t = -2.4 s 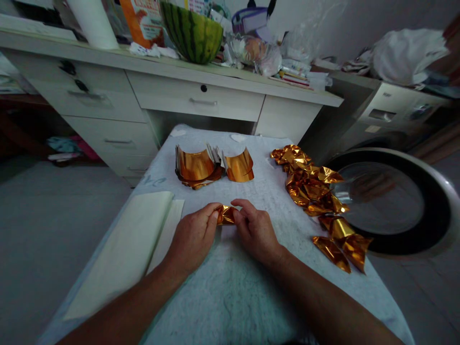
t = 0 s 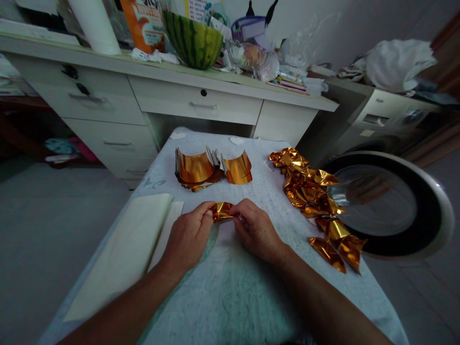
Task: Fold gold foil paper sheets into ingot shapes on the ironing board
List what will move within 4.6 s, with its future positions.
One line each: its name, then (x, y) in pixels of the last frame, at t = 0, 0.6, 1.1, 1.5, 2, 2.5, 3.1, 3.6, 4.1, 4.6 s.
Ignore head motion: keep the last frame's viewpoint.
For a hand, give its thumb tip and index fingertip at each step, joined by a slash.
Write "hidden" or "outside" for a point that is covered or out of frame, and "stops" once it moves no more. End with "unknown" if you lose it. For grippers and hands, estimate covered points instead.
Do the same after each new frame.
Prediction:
folded gold foil ingot: (223, 211) (245, 186) (296, 169) (296, 162) hidden hidden hidden hidden hidden hidden
gold foil sheet with white back: (237, 169) (237, 169) (237, 169) (237, 169) (237, 169) (243, 166) (261, 191) (265, 202) (253, 208) (249, 212)
left hand: (210, 210)/(218, 205) (215, 213)/(215, 198) (217, 219)/(219, 205) (217, 220)/(220, 208) (218, 221)/(222, 213) (217, 222)/(222, 215) (223, 222)/(224, 217) (226, 221)/(226, 212) (231, 224)/(231, 209) (234, 232)/(233, 215)
right hand: (237, 219)/(229, 218) (254, 197)/(251, 194) (292, 178)/(299, 172) (282, 183)/(290, 170) (254, 177)/(256, 175) (258, 165)/(255, 167) (277, 175)/(278, 176) (277, 182)/(279, 183) (270, 186)/(273, 187) (267, 189)/(269, 189)

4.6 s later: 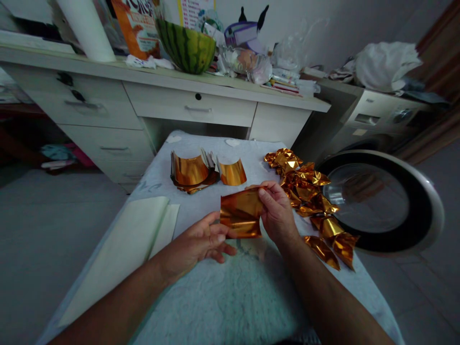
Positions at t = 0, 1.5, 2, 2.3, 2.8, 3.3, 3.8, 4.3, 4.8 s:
gold foil sheet with white back: (241, 213) (224, 224) (221, 223) (219, 225) (220, 225) (219, 220) (221, 224) (217, 224) (217, 227)
left hand: (228, 232)/(228, 216) (217, 238)/(214, 226) (210, 226)/(211, 215) (205, 222)/(204, 205) (204, 223)/(206, 215) (211, 215)/(207, 205) (214, 214)/(215, 216) (209, 209)/(209, 210) (208, 209)/(208, 212)
right hand: (260, 190)/(262, 189) (239, 240)/(226, 237) (235, 217)/(234, 217) (233, 217)/(231, 206) (232, 218)/(229, 210) (235, 216)/(232, 217) (230, 214)/(235, 214) (230, 216)/(234, 219) (229, 218)/(234, 221)

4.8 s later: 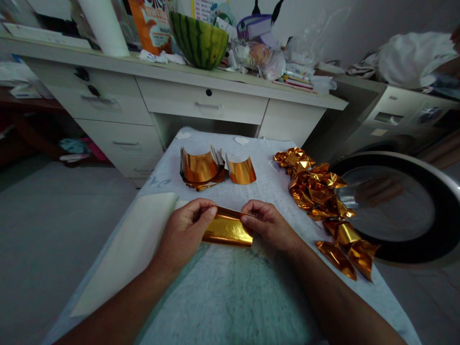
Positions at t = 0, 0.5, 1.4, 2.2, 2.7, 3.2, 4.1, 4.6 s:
left hand: (219, 207)/(217, 210) (218, 209)/(217, 212) (217, 219)/(217, 225) (219, 219)/(226, 223) (225, 230)/(226, 223) (223, 237)/(225, 223) (219, 243)/(227, 235) (216, 245)/(227, 236)
right hand: (240, 218)/(244, 221) (240, 218)/(244, 221) (248, 216)/(247, 207) (242, 221)/(239, 223) (233, 230)/(239, 221) (227, 234)/(238, 223) (228, 239)/(237, 225) (237, 242)/(240, 209)

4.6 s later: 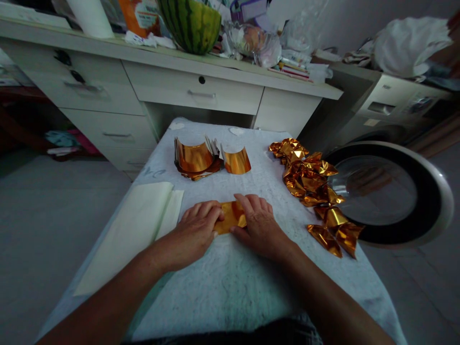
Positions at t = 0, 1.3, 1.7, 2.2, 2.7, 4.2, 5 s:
left hand: (212, 231)/(222, 222) (223, 228)/(225, 225) (213, 232)/(224, 225) (217, 237)/(223, 230) (222, 233)/(222, 231) (217, 219)/(213, 225) (216, 218)/(213, 224)
right hand: (232, 228)/(235, 197) (234, 224)/(228, 222) (229, 231)/(227, 221) (253, 224)/(246, 217) (239, 226)/(238, 228) (243, 217)/(246, 221) (242, 217)/(245, 220)

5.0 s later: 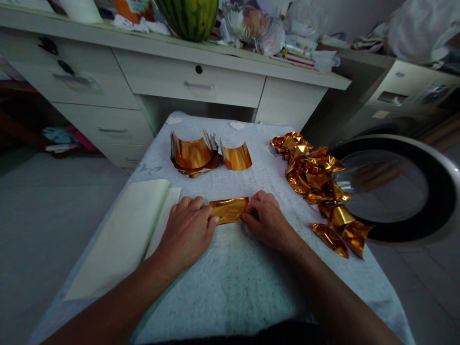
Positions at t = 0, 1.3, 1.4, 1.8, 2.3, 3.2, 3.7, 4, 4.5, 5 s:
right hand: (243, 215)/(246, 219) (244, 213)/(247, 213) (244, 213)/(244, 213) (234, 217)/(235, 221) (219, 220)/(231, 214) (243, 215)/(248, 206) (260, 212)/(257, 205) (238, 217)/(236, 218) (233, 220)/(233, 215) (254, 216)/(247, 214)

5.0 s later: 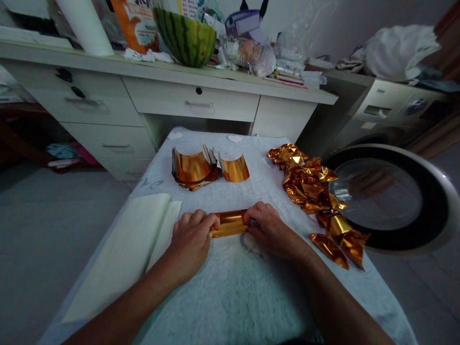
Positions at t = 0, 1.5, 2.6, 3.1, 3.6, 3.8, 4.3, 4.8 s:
gold foil sheet with white back: (230, 223) (230, 220) (235, 223) (221, 203) (232, 220) (232, 221) (231, 220) (230, 225)
left hand: (207, 231)/(217, 233) (218, 224)/(218, 223) (230, 231)/(235, 226) (223, 216)/(227, 216) (228, 225)/(225, 236) (224, 218)/(221, 208) (209, 215)/(216, 212) (218, 221)/(218, 218)
right hand: (253, 228)/(246, 226) (247, 220)/(246, 219) (242, 212)/(242, 214) (237, 232)/(228, 218) (253, 207)/(253, 208) (252, 208)/(256, 211) (251, 210)/(254, 209) (249, 219)/(246, 217)

